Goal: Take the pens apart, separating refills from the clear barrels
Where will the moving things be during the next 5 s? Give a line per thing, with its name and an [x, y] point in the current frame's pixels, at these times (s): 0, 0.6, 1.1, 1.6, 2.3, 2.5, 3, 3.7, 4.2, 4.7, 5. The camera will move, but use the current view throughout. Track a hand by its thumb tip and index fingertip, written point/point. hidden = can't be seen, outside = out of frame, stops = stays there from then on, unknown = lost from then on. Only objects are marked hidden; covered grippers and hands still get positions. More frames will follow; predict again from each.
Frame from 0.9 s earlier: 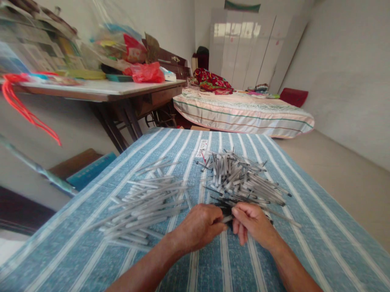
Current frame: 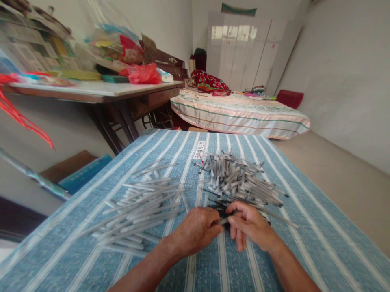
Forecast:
clear pen barrel: [224, 221] [223, 220] [223, 221] [221, 214] [206, 213] [184, 203] [181, 225] hidden hidden hidden hidden
clear pen barrel: hidden hidden hidden hidden hidden hidden hidden [226, 197] [233, 206] [228, 206] [227, 207]
left hand: [219, 228]/[214, 234] [219, 227]/[214, 234] [220, 227]/[213, 235] [219, 217]/[215, 229] [204, 220]/[200, 227] [182, 208]/[177, 212] [204, 190]/[200, 196] [212, 195]/[214, 197] [225, 218]/[229, 208] [216, 212]/[219, 216] [215, 214]/[214, 216]
right hand: [229, 219]/[228, 218] [227, 223]/[227, 216] [228, 217]/[231, 224] [230, 210]/[230, 207] [244, 202]/[246, 211] [248, 203]/[251, 211] [250, 198]/[254, 209] [240, 204]/[239, 194] [240, 208]/[236, 203] [243, 197]/[242, 212] [242, 202]/[241, 213]

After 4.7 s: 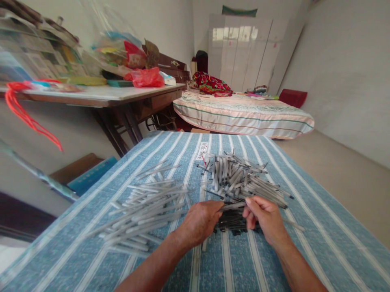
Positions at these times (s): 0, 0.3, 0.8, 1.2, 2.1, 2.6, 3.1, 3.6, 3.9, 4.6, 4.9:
clear pen barrel: [232, 207] [230, 208] [230, 210] [229, 209] [229, 209] [229, 211] [228, 212] [181, 201] hidden hidden hidden
clear pen with black refill: hidden hidden hidden hidden hidden hidden hidden hidden hidden [214, 183] [223, 202]
left hand: [219, 214]/[223, 217] [219, 215]/[218, 218] [218, 217]/[218, 219] [218, 215]/[218, 219] [217, 216]/[217, 219] [216, 217]/[215, 223] [216, 216]/[214, 224] [171, 205]/[171, 207] [200, 188]/[197, 192] [213, 186]/[211, 192] [223, 212]/[221, 224]
right hand: [247, 199]/[246, 214] [245, 203]/[244, 214] [244, 204]/[245, 215] [243, 206]/[242, 206] [243, 207]/[242, 207] [243, 212]/[246, 209] [243, 208]/[242, 211] [252, 204]/[257, 215] [251, 202]/[255, 213] [251, 199]/[250, 202] [246, 208]/[241, 190]

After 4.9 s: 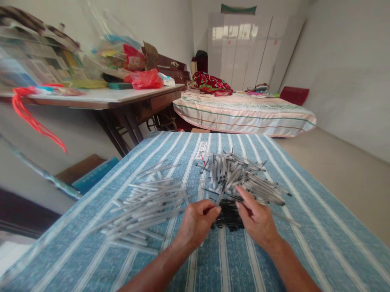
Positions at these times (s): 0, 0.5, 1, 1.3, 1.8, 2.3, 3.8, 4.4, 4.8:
clear pen with black refill: [219, 200] [224, 207] [224, 207] [225, 206] [226, 207] stops
left hand: [219, 209]/[217, 221] [223, 218]/[221, 228] [223, 218]/[221, 228] [224, 218]/[222, 229] [225, 220]/[223, 231] [224, 220]/[221, 229] [227, 223]/[221, 233] stops
right hand: [241, 206]/[236, 188] [240, 208]/[232, 192] [241, 208]/[231, 193] [239, 206]/[235, 190] [249, 203]/[239, 187] [241, 210]/[233, 192] [240, 203]/[233, 190] [247, 200]/[241, 191] [246, 197]/[240, 188]

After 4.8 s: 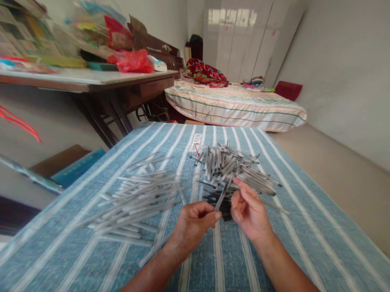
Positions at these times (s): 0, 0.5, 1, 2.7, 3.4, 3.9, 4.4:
clear pen with black refill: [221, 200] [218, 198] [221, 209] [210, 224] [187, 237] [186, 236] hidden
left hand: [220, 213]/[214, 223] [216, 211]/[213, 218] [217, 232]/[211, 230] unknown
right hand: [240, 188]/[234, 180] [229, 192]/[224, 180] [233, 202]/[227, 194] [204, 241]/[201, 246] [184, 234]/[186, 239] [181, 239]/[182, 246] unknown

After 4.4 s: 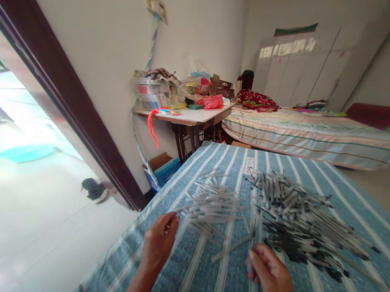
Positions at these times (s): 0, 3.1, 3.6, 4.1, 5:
pink tissue: hidden [180, 202] [179, 197] [178, 185] [283, 219]
left hand: [179, 220]/[179, 219] [185, 212]/[185, 210] unknown

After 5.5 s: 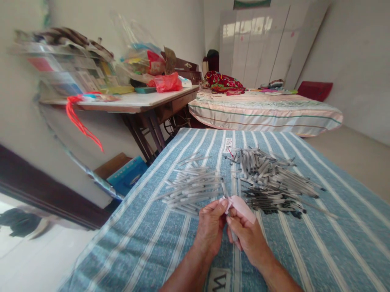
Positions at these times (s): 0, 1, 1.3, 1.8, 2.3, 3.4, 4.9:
clear pen with black refill: [230, 211] [239, 217] [239, 218] [233, 228] [233, 231] [236, 222] [241, 218]
pink tissue: [239, 208] [235, 204] [236, 204] [233, 206] [230, 205] [233, 208] [228, 201]
left hand: [227, 202]/[229, 207] [220, 203]/[226, 203] [223, 206]/[227, 205] [226, 200]/[225, 206] [224, 201]/[222, 209] [231, 204]/[228, 214] [219, 198]/[222, 201]
right hand: [227, 215]/[227, 220] [239, 211]/[233, 221] [237, 212]/[234, 226] [228, 216]/[227, 233] [229, 219]/[225, 231] [231, 215]/[228, 227] [240, 214]/[234, 222]

